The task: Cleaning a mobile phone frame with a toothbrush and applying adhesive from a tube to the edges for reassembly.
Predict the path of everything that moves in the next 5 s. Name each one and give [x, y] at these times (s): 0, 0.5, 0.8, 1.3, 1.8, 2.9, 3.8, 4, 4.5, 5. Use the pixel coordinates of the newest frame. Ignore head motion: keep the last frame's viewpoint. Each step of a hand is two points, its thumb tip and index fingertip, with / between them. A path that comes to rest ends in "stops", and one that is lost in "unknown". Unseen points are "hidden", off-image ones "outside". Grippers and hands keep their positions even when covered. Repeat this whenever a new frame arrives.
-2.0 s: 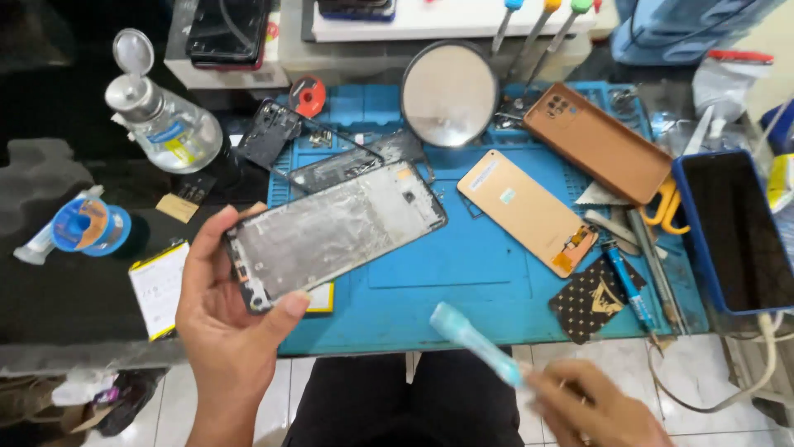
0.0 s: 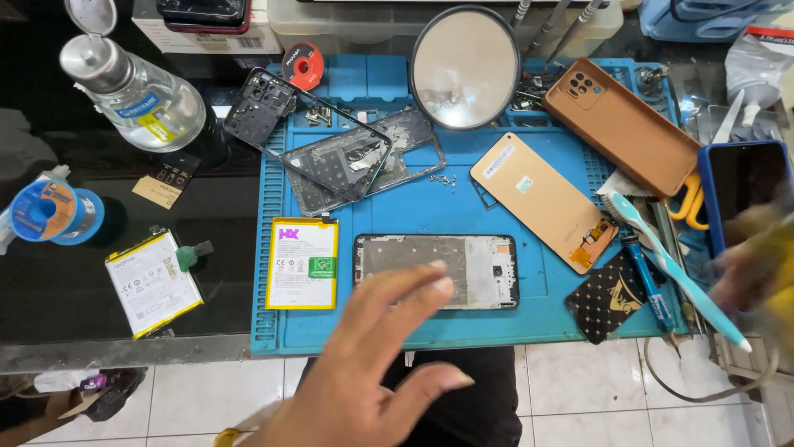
yellow T-7000 glue tube: [759, 255] [534, 368] [511, 371] [456, 356] [440, 358] [464, 354] [465, 371] [487, 365] [488, 380] [524, 377]
small white glue cap with pin: hidden hidden [405, 373] [339, 336] [327, 328] [349, 327] [389, 349] [423, 357] [388, 364] [407, 372]
left hand: [455, 372]/[447, 283] [441, 382]/[446, 354] [456, 409]/[450, 335] [426, 380]/[404, 329] [421, 366]/[409, 323] [404, 353]/[416, 313] [440, 384]/[436, 321] [472, 398]/[465, 322] [425, 372]/[436, 344] [428, 383]/[420, 358]
right hand: [714, 340]/[671, 343] [596, 388]/[563, 344] [566, 382]/[543, 343] [514, 377]/[515, 343] [499, 383]/[495, 350] [522, 367]/[508, 350] [502, 396]/[494, 349] [506, 382]/[497, 345] [529, 395]/[532, 344] [567, 386]/[555, 354]

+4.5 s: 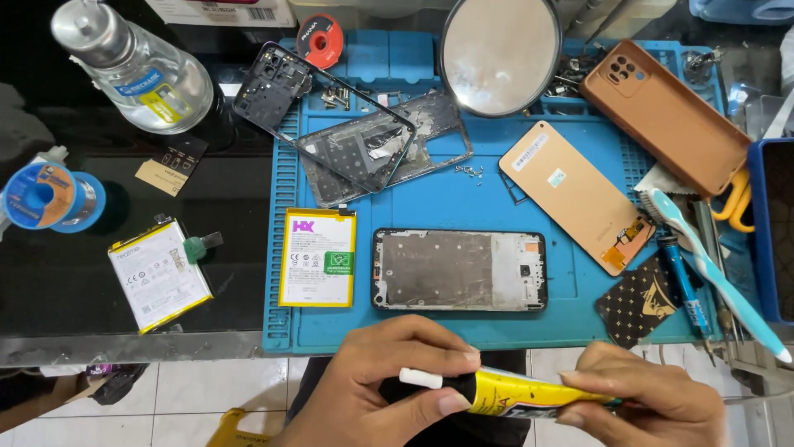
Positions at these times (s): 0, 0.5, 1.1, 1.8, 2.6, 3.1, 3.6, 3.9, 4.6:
yellow T-7000 glue tube: [527, 396] [562, 390] [560, 385] [550, 397] [570, 376] [596, 330] [541, 276] [511, 270] [479, 253]
small white glue cap with pin: [421, 377] [452, 394] [439, 382] [403, 382] [406, 356] [267, 258] [251, 253] stops
left hand: [464, 390]/[476, 359] [466, 400]/[459, 375] [443, 388]/[440, 365] [396, 384]/[401, 375] [396, 356]/[399, 342] [269, 265]/[260, 254] [252, 265]/[238, 247] [387, 344]/[378, 286] [466, 334]/[403, 242]
right hand: [565, 409]/[571, 355] [600, 396]/[586, 361] [605, 388]/[591, 357] [647, 397]/[582, 379] [606, 377]/[589, 348] [630, 328]/[619, 310] [568, 274]/[563, 269] [523, 265]/[528, 261] [499, 254]/[510, 246]

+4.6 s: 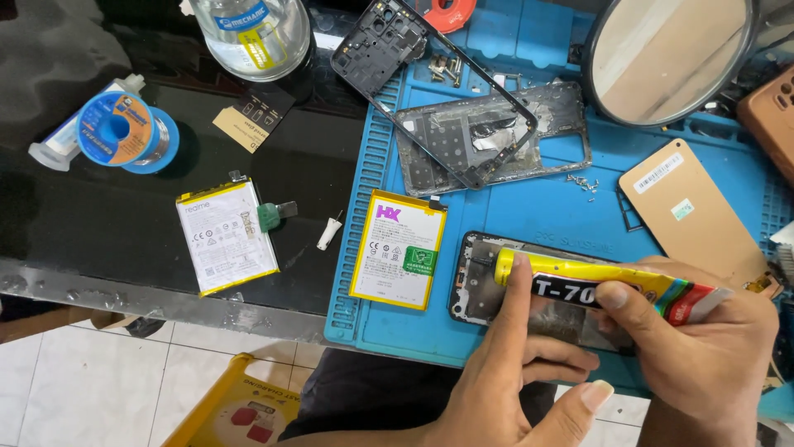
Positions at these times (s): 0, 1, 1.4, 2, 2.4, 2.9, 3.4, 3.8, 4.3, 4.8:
yellow T-7000 glue tube: [595, 283] [589, 284] [589, 283] [588, 284] [589, 279] [590, 280] [590, 278] [590, 278] [587, 294] [577, 295]
left hand: [597, 389]/[514, 255] [593, 387]/[508, 260] [594, 386]/[511, 257] [594, 387]/[509, 259] [597, 382]/[512, 252] [595, 382]/[511, 254] [595, 378]/[512, 249] [596, 378]/[511, 248] [590, 365]/[515, 256] [527, 304]/[503, 268]
right hand: [606, 284]/[618, 276] [596, 282]/[608, 275] [596, 280]/[608, 278] [596, 281]/[607, 278] [596, 278]/[609, 273] [597, 279]/[610, 275] [597, 275]/[612, 272] [600, 275]/[613, 273] [599, 285]/[614, 281] [584, 289]/[599, 283]

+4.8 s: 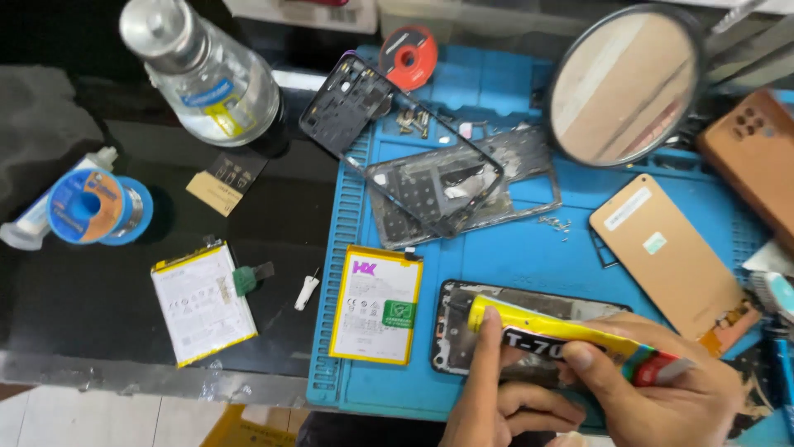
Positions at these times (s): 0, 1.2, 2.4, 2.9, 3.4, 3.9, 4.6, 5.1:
left hand: [514, 350]/[492, 307] [584, 433]/[494, 311] [590, 438]/[494, 308] [595, 443]/[494, 307] [596, 442]/[497, 306] [594, 439]/[496, 303] stops

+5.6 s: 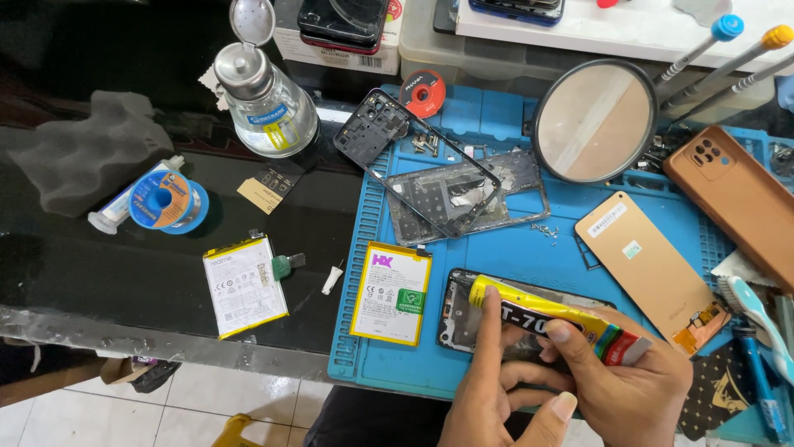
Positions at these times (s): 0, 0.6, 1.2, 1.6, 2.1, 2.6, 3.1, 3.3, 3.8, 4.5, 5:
yellow T-7000 glue tube: [548, 317] [549, 316] [549, 315] [548, 317] [548, 314] [548, 314] [547, 316] [547, 316] [530, 340] [522, 338] [522, 337]
left hand: [569, 390]/[489, 291] [569, 384]/[489, 290] [569, 384]/[489, 285] [570, 389]/[490, 290] [569, 384]/[489, 285] [567, 383]/[489, 285] [568, 384]/[490, 284] [567, 382]/[488, 285] [548, 378]/[489, 304] [523, 359]/[481, 307] [527, 357]/[480, 305]
right hand: [555, 318]/[563, 318] [555, 316]/[565, 313] [555, 315]/[563, 314] [555, 316]/[562, 314] [555, 315]/[563, 309] [554, 315]/[562, 307] [555, 316]/[564, 305] [554, 316]/[562, 304] [549, 370]/[543, 337] [552, 385]/[539, 345] [561, 397]/[550, 343]

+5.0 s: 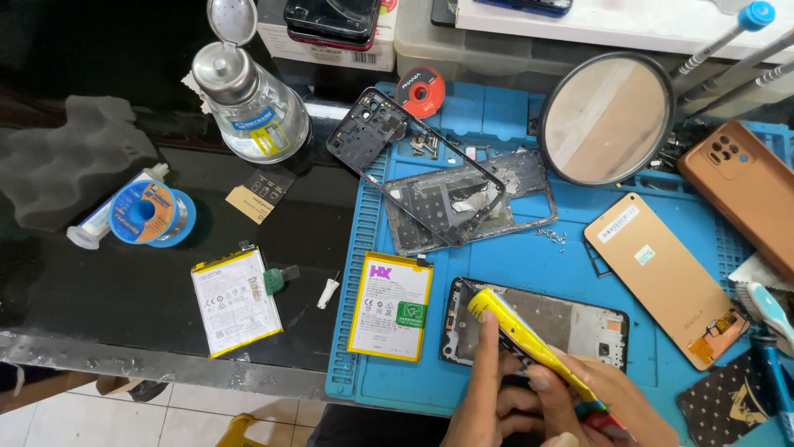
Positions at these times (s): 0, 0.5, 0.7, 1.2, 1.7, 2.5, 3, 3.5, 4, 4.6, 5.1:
left hand: [537, 376]/[485, 315] [553, 397]/[486, 317] [519, 359]/[486, 313] [534, 367]/[486, 315] [523, 367]/[503, 323] [550, 392]/[491, 317] [523, 363]/[508, 322] [540, 385]/[498, 322] [550, 389]/[489, 319] [542, 384]/[498, 322] [549, 393]/[497, 323]
right hand: [569, 405]/[558, 349] [565, 402]/[555, 346] [562, 402]/[554, 346] [558, 390]/[545, 351] [551, 402]/[539, 346] [548, 394]/[535, 353] [547, 411]/[538, 351] [548, 402]/[534, 358] [548, 407]/[534, 356] [550, 391]/[535, 365] [553, 396]/[539, 363]

